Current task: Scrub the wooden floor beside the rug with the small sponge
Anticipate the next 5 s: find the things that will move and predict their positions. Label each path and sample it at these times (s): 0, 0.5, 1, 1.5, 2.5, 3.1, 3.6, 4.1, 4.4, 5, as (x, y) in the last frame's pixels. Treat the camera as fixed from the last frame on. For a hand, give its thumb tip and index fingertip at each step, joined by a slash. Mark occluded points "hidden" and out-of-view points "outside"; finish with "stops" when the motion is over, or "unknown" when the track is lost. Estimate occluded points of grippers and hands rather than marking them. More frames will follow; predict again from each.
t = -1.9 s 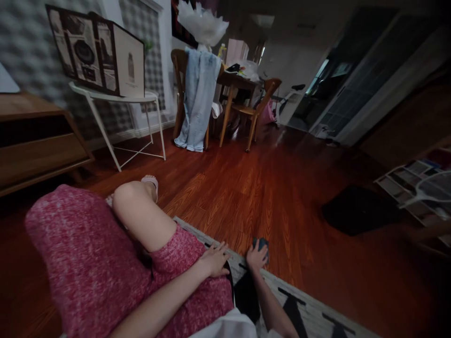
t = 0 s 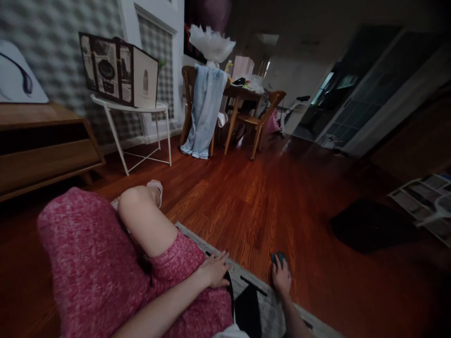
small dark teal sponge: (278, 259) (269, 262) (235, 241) (296, 283) (288, 270) (228, 239) (281, 260) (254, 253) (224, 236) (290, 276)
right hand: (274, 265)/(274, 257) (259, 261)/(266, 256) (236, 251)/(233, 242) (285, 279)/(292, 274) (280, 271)/(283, 264) (225, 246)/(224, 237) (275, 264)/(276, 256) (247, 257)/(249, 248) (223, 245)/(219, 236) (281, 277)/(285, 269)

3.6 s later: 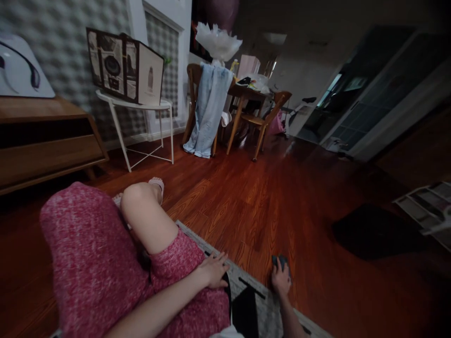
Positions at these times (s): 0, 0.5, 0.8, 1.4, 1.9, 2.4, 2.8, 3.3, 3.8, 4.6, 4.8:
small dark teal sponge: (280, 263) (254, 255) (224, 237) (289, 279) (227, 239) (265, 253) (271, 266) (224, 239) (290, 281) (234, 237) (267, 252)
right hand: (274, 266)/(276, 258) (246, 258)/(249, 250) (222, 245)/(219, 235) (280, 280)/(285, 272) (223, 246)/(223, 237) (260, 259)/(261, 251) (261, 268)/(266, 261) (224, 247)/(221, 237) (282, 282)/(287, 273) (233, 247)/(231, 237) (262, 258)/(262, 249)

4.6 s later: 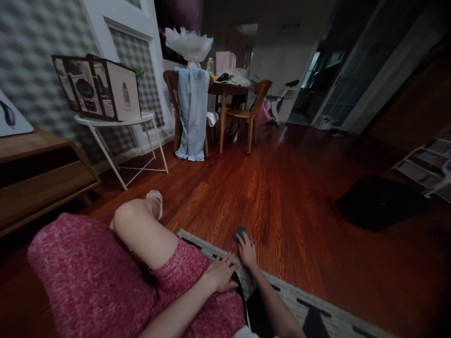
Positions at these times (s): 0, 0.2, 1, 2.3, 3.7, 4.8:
small dark teal sponge: (240, 235) (275, 243) (242, 239) (258, 209) (307, 226) (312, 244)
left hand: (239, 289)/(240, 266) (239, 288)/(240, 266) (236, 283)/(238, 262) (218, 270)/(220, 254) (242, 273)/(239, 242) (242, 266)/(239, 240)
right hand: (241, 245)/(237, 235) (271, 250)/(270, 241) (236, 246)/(238, 237) (252, 213)/(255, 209) (298, 224)/(304, 222) (306, 246)/(308, 239)

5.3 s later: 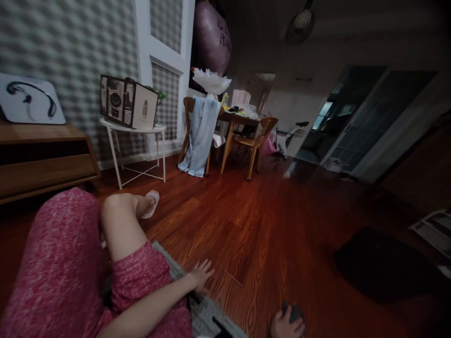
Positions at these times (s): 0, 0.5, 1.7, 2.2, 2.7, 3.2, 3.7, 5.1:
small dark teal sponge: (293, 314) (275, 303) (236, 278) (221, 268) (260, 303) (215, 268) (270, 314) (205, 264)
left hand: (207, 299)/(214, 270) (194, 290)/(205, 264) (192, 304)/(199, 278) (191, 304)/(200, 279) (190, 307)/(198, 282) stops
right hand: (278, 311)/(288, 303) (263, 299)/(273, 291) (225, 277)/(233, 269) (218, 282)/(218, 270) (246, 300)/(256, 292) (214, 280)/(213, 268) (256, 310)/(266, 304) (198, 274)/(201, 263)

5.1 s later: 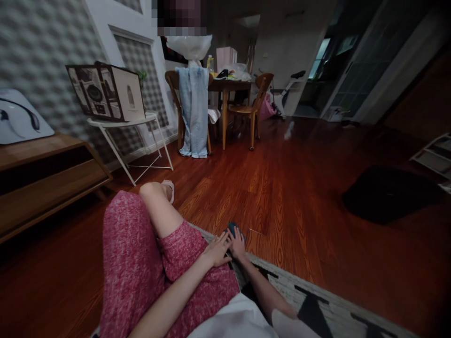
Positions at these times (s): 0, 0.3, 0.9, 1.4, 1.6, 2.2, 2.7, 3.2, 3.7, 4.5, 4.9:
small dark teal sponge: (233, 230) (249, 226) (295, 254) (232, 228) (254, 227) (278, 245) (236, 225) (305, 256) (241, 231) (294, 251) (232, 230)
right hand: (229, 238)/(229, 230) (250, 234)/(247, 227) (281, 254)/(288, 246) (231, 236)/(228, 228) (255, 235)/(252, 228) (272, 250)/(278, 241) (239, 233)/(236, 225) (295, 258)/(301, 251) (238, 238)/(238, 229) (282, 253)/(288, 246) (229, 239)/(229, 230)

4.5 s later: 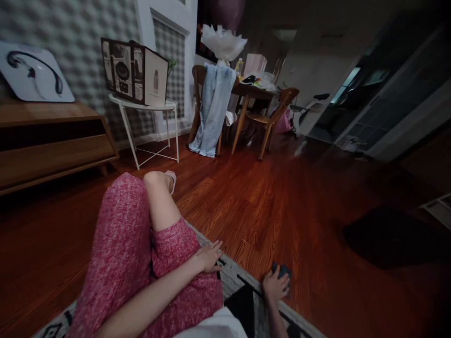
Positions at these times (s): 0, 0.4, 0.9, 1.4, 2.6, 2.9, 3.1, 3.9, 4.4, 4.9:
small dark teal sponge: (283, 272) (224, 236) (291, 263) (280, 267) (298, 286) (259, 253) (238, 234) (329, 304) (284, 234) (221, 199)
right hand: (270, 271)/(278, 265) (220, 243)/(221, 234) (284, 266)/(287, 260) (269, 265)/(277, 260) (286, 284)/(295, 278) (250, 255)/(256, 249) (231, 239)/(234, 232) (311, 295)/(317, 286) (275, 230)/(282, 229) (215, 204)/(217, 198)

